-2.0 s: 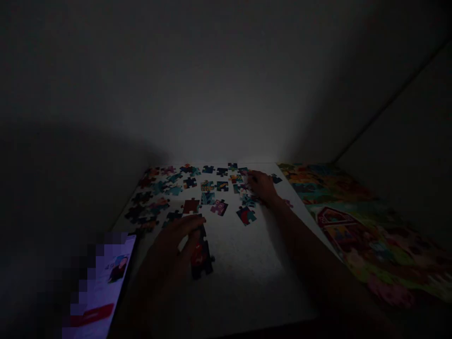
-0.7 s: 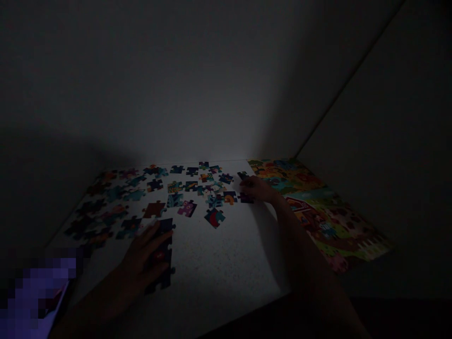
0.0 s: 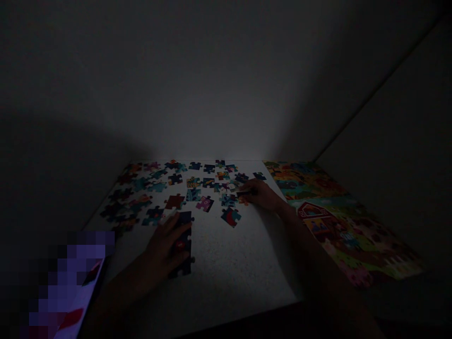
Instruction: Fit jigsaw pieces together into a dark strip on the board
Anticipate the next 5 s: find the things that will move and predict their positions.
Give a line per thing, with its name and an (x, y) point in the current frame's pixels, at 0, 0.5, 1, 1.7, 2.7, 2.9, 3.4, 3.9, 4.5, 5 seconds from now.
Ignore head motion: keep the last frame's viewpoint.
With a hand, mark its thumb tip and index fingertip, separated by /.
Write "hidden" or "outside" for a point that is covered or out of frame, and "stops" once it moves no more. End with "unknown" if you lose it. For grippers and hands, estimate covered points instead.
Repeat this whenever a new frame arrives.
dark strip of joined jigsaw pieces: (182, 244) (184, 245) (188, 236) (189, 238) (188, 241) (187, 240) (189, 241) stops
teal patterned jigsaw piece: (194, 195) (194, 195) (194, 195) (194, 195) (194, 195) (194, 195) (201, 201) (201, 214) (190, 287) (188, 289)
orange and navy jigsaw piece: (244, 197) hidden hidden hidden (254, 196) stops
left hand: (183, 250)/(189, 227) (183, 249)/(190, 226) (186, 242)/(192, 224) (184, 242)/(192, 224) (185, 244)/(194, 226) (185, 241)/(193, 226) (183, 241)/(192, 224) (171, 266)/(187, 244) (177, 266)/(187, 251) (177, 267)/(188, 250)
right hand: (243, 197)/(241, 191) (224, 209)/(221, 201) (228, 207)/(226, 199) (230, 206)/(228, 197) (211, 218)/(204, 210) (199, 210)/(196, 200) (202, 207)/(203, 191) (206, 217)/(204, 214) (198, 284)/(193, 275) (197, 289)/(193, 275)

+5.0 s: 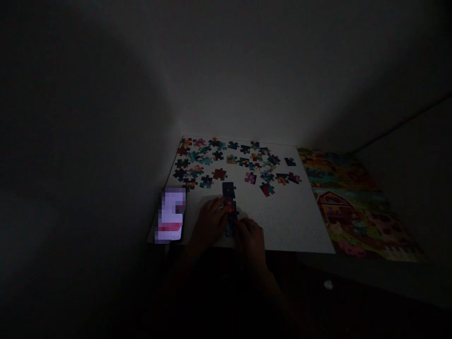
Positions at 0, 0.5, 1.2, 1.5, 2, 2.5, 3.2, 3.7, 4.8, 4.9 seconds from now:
teal patterned jigsaw piece: (231, 227) (233, 227) (235, 227) (234, 227) (233, 224) (235, 224) (237, 222) (259, 221) (240, 185) (239, 183)
right hand: (237, 228)/(233, 221) (226, 240)/(242, 223) (232, 234)/(239, 223) (230, 231)/(240, 221) (231, 230)/(239, 221) (235, 230)/(239, 221) (235, 228)/(239, 217) (255, 224)/(258, 215) (238, 199)/(238, 187) (238, 197)/(237, 185)

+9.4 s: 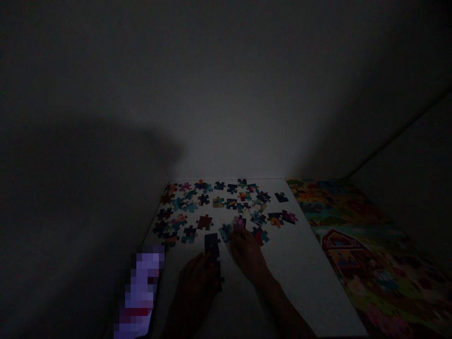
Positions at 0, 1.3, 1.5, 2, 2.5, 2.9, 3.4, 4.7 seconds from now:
right hand: (234, 244)/(226, 237) (234, 244)/(227, 236) (236, 245)/(228, 238) (201, 201)/(204, 190) (199, 208)/(204, 196) stops

